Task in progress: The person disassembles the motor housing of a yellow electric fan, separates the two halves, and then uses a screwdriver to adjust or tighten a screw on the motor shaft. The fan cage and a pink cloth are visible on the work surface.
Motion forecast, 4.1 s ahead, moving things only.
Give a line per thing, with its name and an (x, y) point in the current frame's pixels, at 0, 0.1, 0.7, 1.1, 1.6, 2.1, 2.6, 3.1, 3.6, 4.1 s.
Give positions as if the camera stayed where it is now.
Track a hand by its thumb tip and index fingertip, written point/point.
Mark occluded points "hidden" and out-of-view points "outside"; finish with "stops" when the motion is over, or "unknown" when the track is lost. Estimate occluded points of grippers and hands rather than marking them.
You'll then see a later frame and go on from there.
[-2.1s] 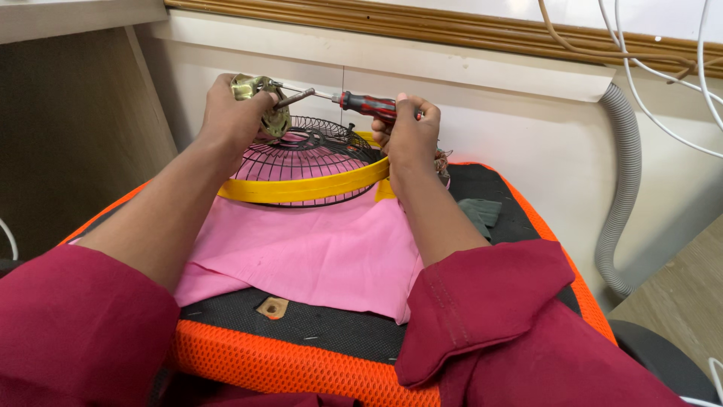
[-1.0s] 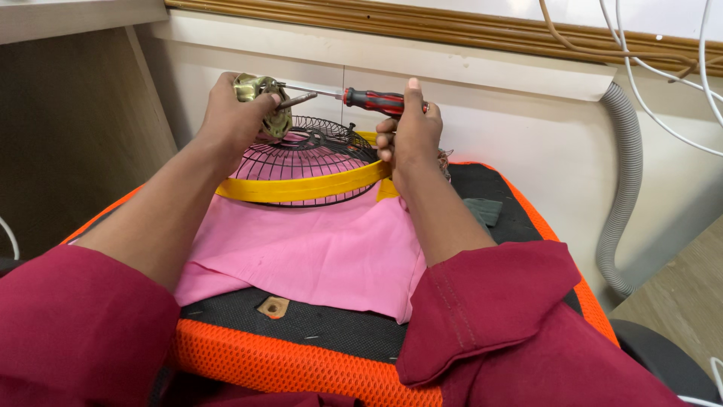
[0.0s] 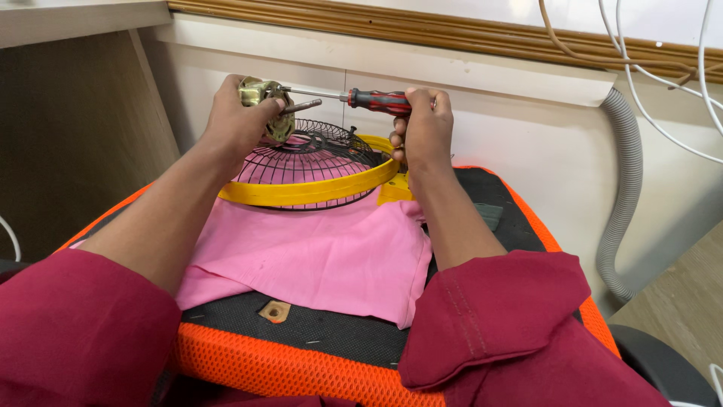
right hand: (412, 88)/(410, 97) (413, 90)/(409, 96) (411, 85)/(410, 104) (411, 88)/(409, 101) (410, 93)/(412, 100) (411, 93)/(413, 103) (413, 88)/(411, 113) stops

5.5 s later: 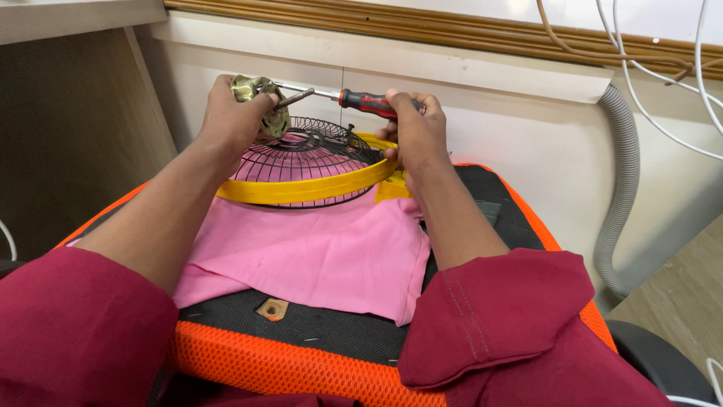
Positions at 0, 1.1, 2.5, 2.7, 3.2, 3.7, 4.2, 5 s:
left hand: (273, 97)/(251, 85) (276, 100)/(254, 84) (277, 101)/(255, 85) (277, 100)/(253, 84) (276, 100)/(253, 85) (276, 99)/(254, 85) (275, 100)/(254, 86) (251, 75)/(257, 83)
right hand: (391, 92)/(399, 101) (399, 94)/(406, 102) (400, 76)/(406, 104) (400, 92)/(405, 103) (399, 90)/(404, 103) (402, 86)/(403, 103) (408, 83)/(399, 109) (406, 90)/(405, 107)

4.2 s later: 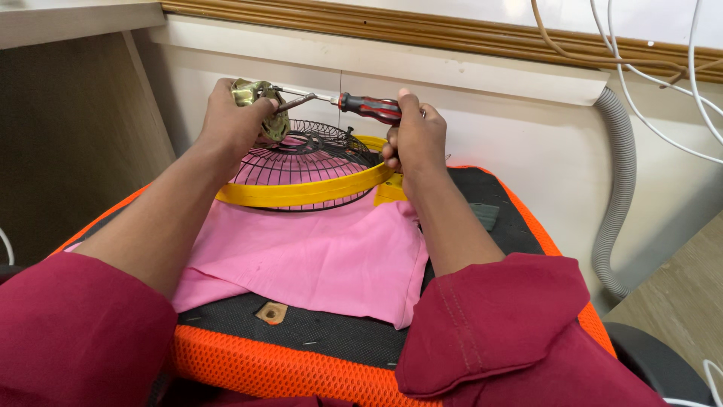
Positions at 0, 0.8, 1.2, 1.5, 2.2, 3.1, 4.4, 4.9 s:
left hand: (273, 103)/(253, 89) (250, 79)/(256, 87) (254, 78)/(253, 87) (241, 82)/(254, 87) (253, 78)/(255, 88) (256, 79)/(255, 87) stops

